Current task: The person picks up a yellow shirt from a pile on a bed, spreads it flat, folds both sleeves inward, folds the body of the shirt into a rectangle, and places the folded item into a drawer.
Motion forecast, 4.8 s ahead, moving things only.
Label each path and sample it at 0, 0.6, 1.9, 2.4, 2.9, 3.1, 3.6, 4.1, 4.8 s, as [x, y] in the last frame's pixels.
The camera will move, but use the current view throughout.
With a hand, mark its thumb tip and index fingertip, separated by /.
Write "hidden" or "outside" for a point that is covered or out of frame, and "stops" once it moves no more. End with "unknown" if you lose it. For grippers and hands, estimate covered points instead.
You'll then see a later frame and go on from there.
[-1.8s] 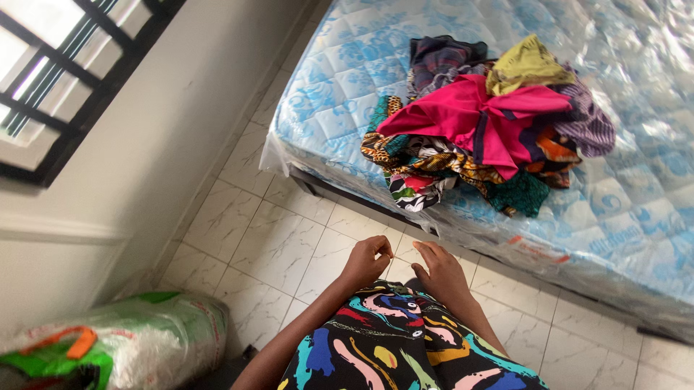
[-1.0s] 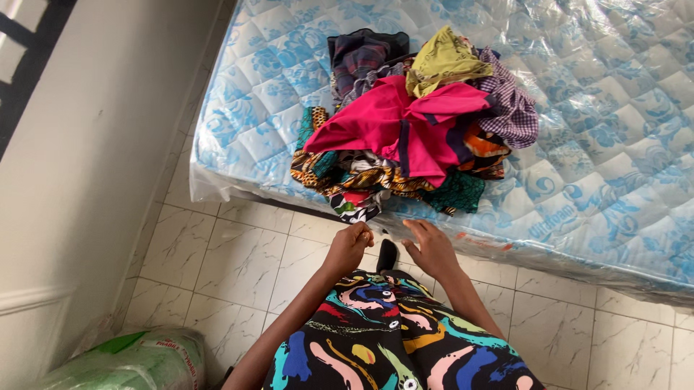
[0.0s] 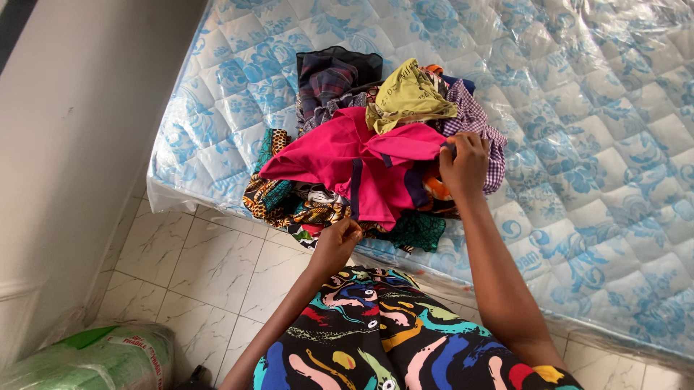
yellow panda-print T-shirt: [409, 96] [404, 96] [397, 163] [410, 197] [391, 256] [371, 303] [333, 372] outside outside
left hand: [360, 231]/[358, 234] [349, 231]/[349, 220] [354, 128]/[362, 143] [301, 207]/[283, 193] [255, 244]/[255, 238] [233, 280]/[228, 277] [229, 351]/[236, 357] outside outside
right hand: [447, 148]/[451, 143] [443, 118]/[432, 116] [427, 209]/[436, 180] [542, 181]/[530, 170] [538, 273]/[536, 256] [502, 348]/[495, 331] outside outside outside

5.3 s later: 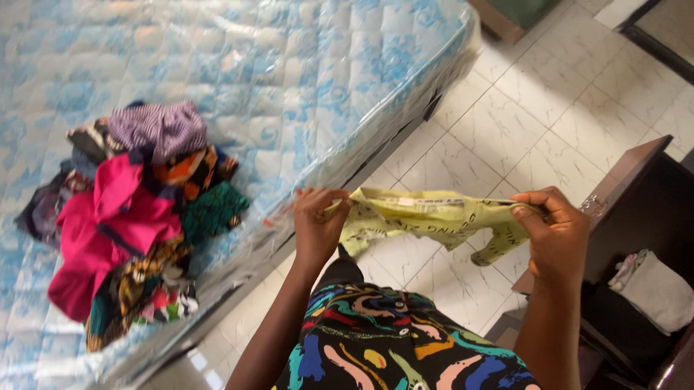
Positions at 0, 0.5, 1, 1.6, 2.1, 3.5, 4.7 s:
yellow panda-print T-shirt: [432, 217] [450, 115] [491, 60] [609, 7] outside outside outside
left hand: [348, 202]/[346, 197] [377, 88]/[378, 79] [426, 17]/[427, 18] outside outside outside outside
right hand: [516, 209]/[515, 200] [536, 130]/[539, 119] [569, 85]/[575, 74] outside outside outside outside

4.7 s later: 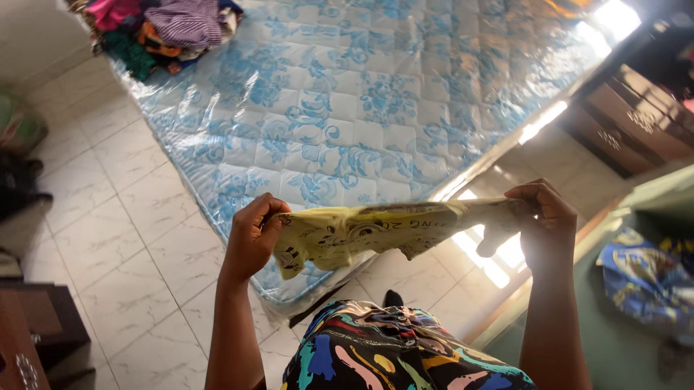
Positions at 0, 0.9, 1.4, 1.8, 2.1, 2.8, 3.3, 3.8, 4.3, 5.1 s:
yellow panda-print T-shirt: [390, 230] [354, 148] [345, 123] [382, 101] [412, 81] [330, 156] [304, 167] [303, 169] [301, 167] [296, 166]
left hand: [279, 220]/[283, 217] [253, 194]/[251, 193] [268, 184]/[265, 187] [339, 180]/[339, 178] [377, 168]/[377, 170] [271, 198]/[268, 199] [235, 216]/[225, 211] [241, 189]/[234, 187] [318, 185]/[294, 179] [281, 237]/[273, 247]
right hand: [514, 204]/[510, 197] [432, 77]/[428, 76] [392, 43]/[388, 42] [409, 34]/[400, 36] [416, 2]/[411, 6] [305, 93]/[302, 95] [270, 111]/[258, 113] [257, 138]/[254, 137] [317, 188]/[297, 174] [300, 209]/[278, 197]

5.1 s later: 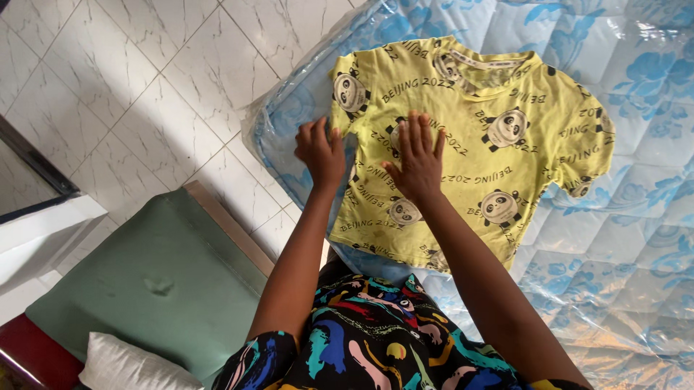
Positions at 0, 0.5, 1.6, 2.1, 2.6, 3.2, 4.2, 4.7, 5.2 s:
yellow panda-print T-shirt: [455, 155] [444, 148] [442, 154] [444, 150] [441, 148] [435, 151] [453, 171] [450, 161] [461, 157]
left hand: [338, 130]/[325, 118] [339, 87]/[326, 82] [346, 210]/[338, 209] [343, 219]/[338, 224] [338, 241]/[338, 242] [331, 243]/[325, 239] [411, 226]/[409, 196] [498, 218]/[505, 209] [566, 189]/[582, 166]
right hand: [381, 160]/[406, 121] [369, 155]/[388, 118] [372, 84]/[380, 67] [391, 48]/[389, 42] [388, 49]/[386, 43] [378, 66]/[382, 40] [495, 255]/[518, 246] [503, 262]/[512, 266] [509, 274]/[517, 265]

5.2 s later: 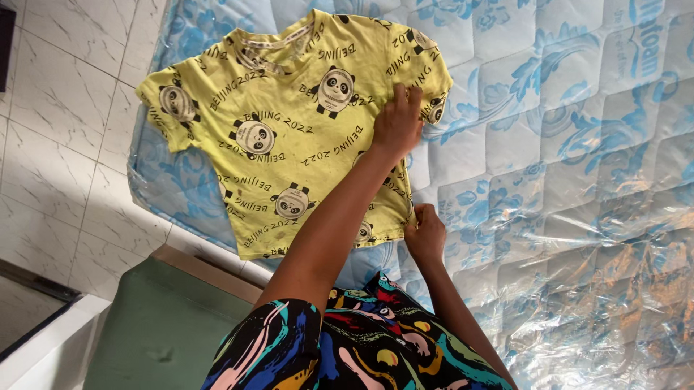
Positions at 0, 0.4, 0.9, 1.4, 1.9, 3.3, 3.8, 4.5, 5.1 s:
left hand: [418, 122]/[416, 95] [417, 90]/[410, 77] [395, 98]/[400, 78] [399, 106]/[388, 65] stops
right hand: [411, 224]/[416, 213] [412, 227]/[416, 223] [418, 204]/[432, 202] [431, 84]/[457, 71] [444, 82]/[452, 77] [456, 51]/[462, 37] [456, 50]/[464, 33] [457, 35]/[457, 28] [446, 61]/[451, 64]

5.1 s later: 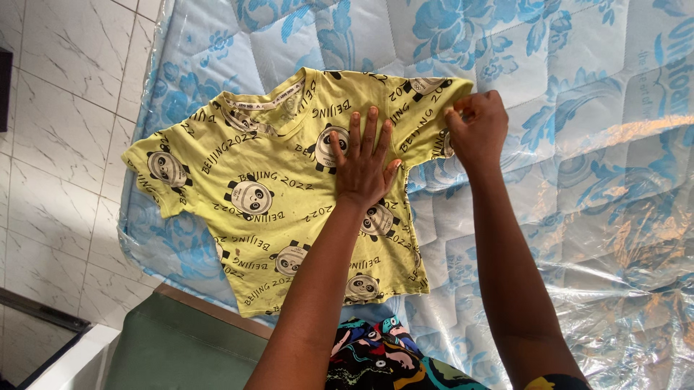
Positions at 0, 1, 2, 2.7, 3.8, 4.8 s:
left hand: [398, 159]/[387, 120] [397, 159]/[387, 120] [390, 101]/[395, 82] [386, 59]/[395, 80] [378, 91]/[390, 75] [348, 123]/[335, 88]
right hand: [452, 111]/[458, 115] [460, 141]/[468, 143] [450, 106]/[468, 93] [414, 140]/[404, 114] [367, 178]/[357, 164] [391, 175]/[389, 161]

